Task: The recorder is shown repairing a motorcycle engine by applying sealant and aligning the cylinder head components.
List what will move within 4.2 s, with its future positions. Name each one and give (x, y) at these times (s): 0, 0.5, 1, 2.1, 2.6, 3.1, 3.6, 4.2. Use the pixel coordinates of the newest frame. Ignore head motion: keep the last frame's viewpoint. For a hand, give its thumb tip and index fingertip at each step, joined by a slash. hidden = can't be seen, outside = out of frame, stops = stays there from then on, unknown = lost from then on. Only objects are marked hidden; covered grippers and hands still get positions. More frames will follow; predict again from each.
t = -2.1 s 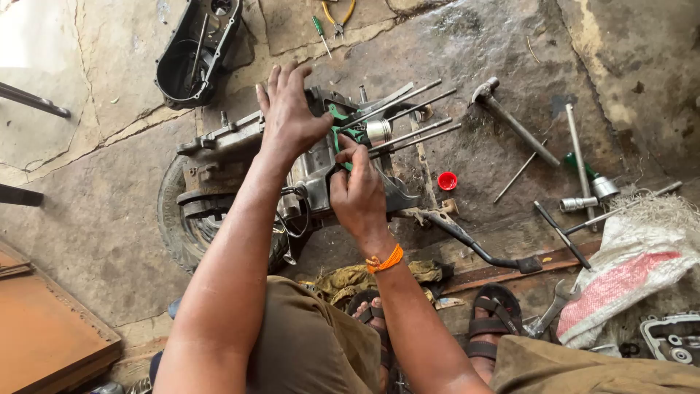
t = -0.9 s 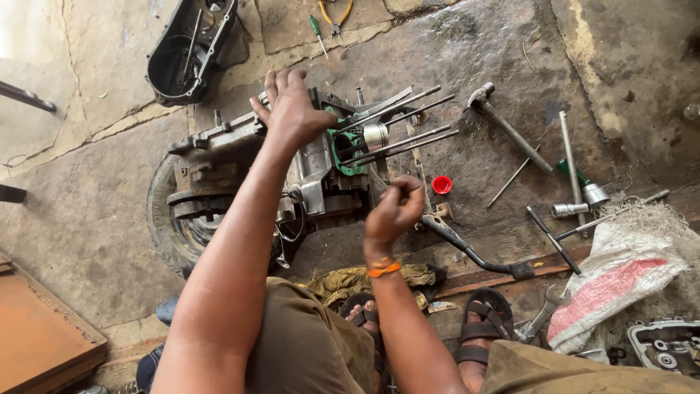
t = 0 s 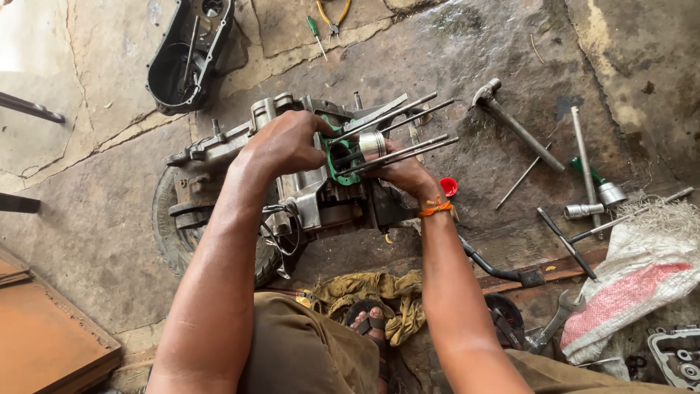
metal timing chain: hidden hidden hidden hidden (336, 167) (356, 155) (346, 167) (341, 170)
green cylinder base gasket: (341, 153) (342, 155) (342, 158) (323, 169) (313, 170) (317, 186) (316, 194) (314, 203)
left hand: (309, 160)/(332, 134) (321, 167)/(340, 138) (325, 169)/(333, 140) (314, 128)/(320, 119) (329, 142)/(331, 129) (333, 154)/(342, 151) (331, 165)/(343, 158) (337, 167)/(338, 163)
right hand: (361, 163)/(354, 145) (359, 167)/(354, 144) (358, 163)/(351, 143) (357, 178)/(365, 168) (362, 180)/(366, 166) (361, 156)/(364, 145) (356, 177)/(354, 163) (352, 174)/(362, 170)

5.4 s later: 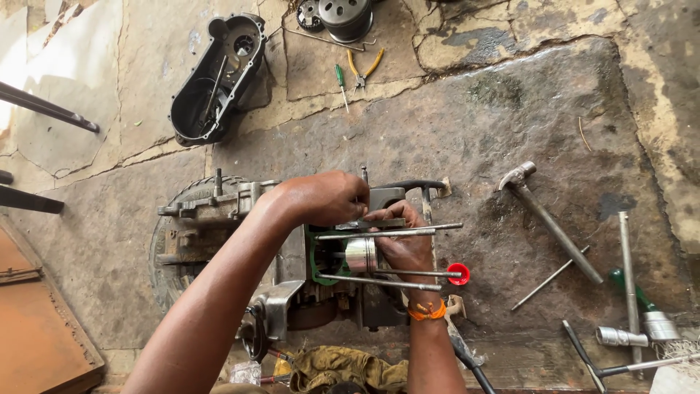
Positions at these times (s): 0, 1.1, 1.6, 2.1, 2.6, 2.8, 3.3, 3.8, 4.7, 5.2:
green cylinder base gasket: (324, 254) (324, 254) (324, 254) (324, 254) (324, 254) (324, 254) (324, 254) (324, 254) (326, 238) (327, 237)
left hand: (361, 212)/(363, 205) (350, 214)/(363, 210) (390, 205)/(362, 192) (390, 206)/(376, 185) (359, 210)/(370, 204) (354, 210)/(372, 207) (352, 202)/(365, 202) (349, 216)/(355, 206) stops
right hand: (369, 230)/(382, 219) (370, 233)/(379, 216) (375, 232)/(370, 220) (369, 233)/(373, 209) (377, 226)/(373, 218) (377, 224)/(377, 214) (370, 219)/(370, 212) (362, 218)/(364, 211) (358, 217)/(360, 206) (360, 218)/(356, 206)

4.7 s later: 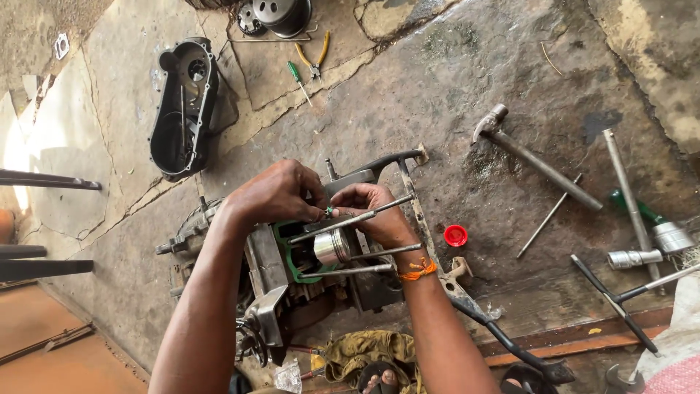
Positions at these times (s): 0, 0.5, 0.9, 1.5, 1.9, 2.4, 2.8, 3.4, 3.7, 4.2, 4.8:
metal timing chain: (330, 209) (326, 208) (327, 202) (327, 196) (328, 194) (317, 189) (311, 200) (322, 187) (318, 178) (325, 138) (319, 113)
left hand: (316, 218)/(320, 209) (316, 217)/(317, 209) (316, 210)/(318, 198) (320, 204)/(319, 195) (320, 199)/(328, 187) (312, 187)/(309, 168) (290, 208)/(308, 184) (291, 195)/(307, 174) (290, 186)/(306, 168) (318, 147)/(320, 118) (331, 133)/(325, 128)
right hand: (334, 214)/(334, 204) (336, 215)/(330, 204) (335, 211)/(331, 198) (337, 207)/(332, 191) (333, 201)/(333, 185) (335, 205)/(332, 196) (333, 207)/(332, 196) (352, 193)/(337, 184) (349, 181)/(335, 175) (326, 145)/(312, 123) (397, 163)/(390, 154)

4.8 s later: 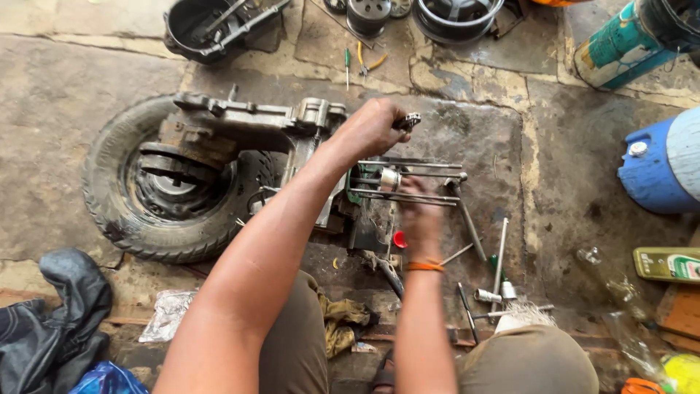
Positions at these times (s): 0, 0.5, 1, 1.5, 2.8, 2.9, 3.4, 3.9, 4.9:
metal timing chain: (408, 121) (409, 126) (411, 126) (414, 126) (410, 133) stops
right hand: (413, 187)/(411, 179) (374, 200)/(365, 191) (378, 204)/(371, 198) (393, 222)/(388, 219) (417, 218)/(417, 214) (404, 211)/(404, 204) (388, 215)/(380, 209) (387, 192)/(390, 185) (386, 195)/(382, 196)

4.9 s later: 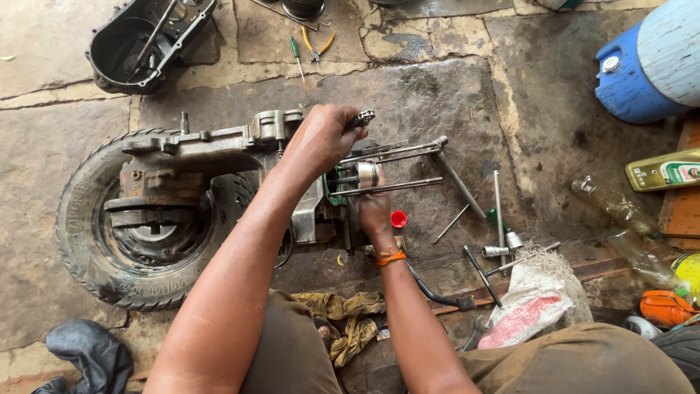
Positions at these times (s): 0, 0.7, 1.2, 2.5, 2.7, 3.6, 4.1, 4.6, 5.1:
metal timing chain: (363, 117) (353, 137) (334, 150) (353, 147) (358, 153) (343, 179) (349, 167) hidden hidden
left hand: (365, 131)/(359, 127) (362, 143)/(357, 132) (356, 143)/(356, 132) (352, 137)/(350, 117) (330, 164)/(335, 163) (331, 173)/(332, 169) (314, 168)/(330, 173) (318, 160)/(331, 157) (328, 158)/(341, 162)
right hand: (355, 181)/(352, 183) (366, 148)/(360, 140) (338, 170)/(336, 165) (351, 157)/(345, 151) (368, 153)/(358, 146) (371, 198)/(365, 185) (367, 186)/(364, 179) (352, 213)/(350, 209) (341, 232)/(347, 201)

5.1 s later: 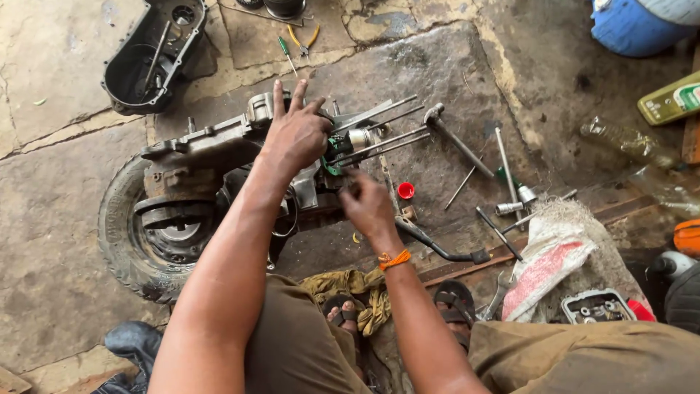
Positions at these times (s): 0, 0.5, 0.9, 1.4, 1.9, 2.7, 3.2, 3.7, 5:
green cylinder base gasket: (332, 155) (336, 141) (334, 142) (336, 138) (340, 141) (339, 140) (341, 143) (340, 146) hidden
left hand: (317, 131)/(332, 134) (336, 170)/(321, 124) (327, 165)/(317, 122) (332, 167)/(319, 118) (330, 164)/(319, 122) (319, 156)/(330, 131) (325, 158)/(333, 135) (323, 148)/(335, 128) unknown
right hand: (343, 201)/(345, 173) (348, 167)/(342, 157) (342, 167)/(336, 159) (342, 179)/(340, 158) (350, 176)/(370, 150) (339, 184)/(342, 164) (349, 170)/(350, 156) (339, 180)/(341, 136) (421, 256)/(425, 253)

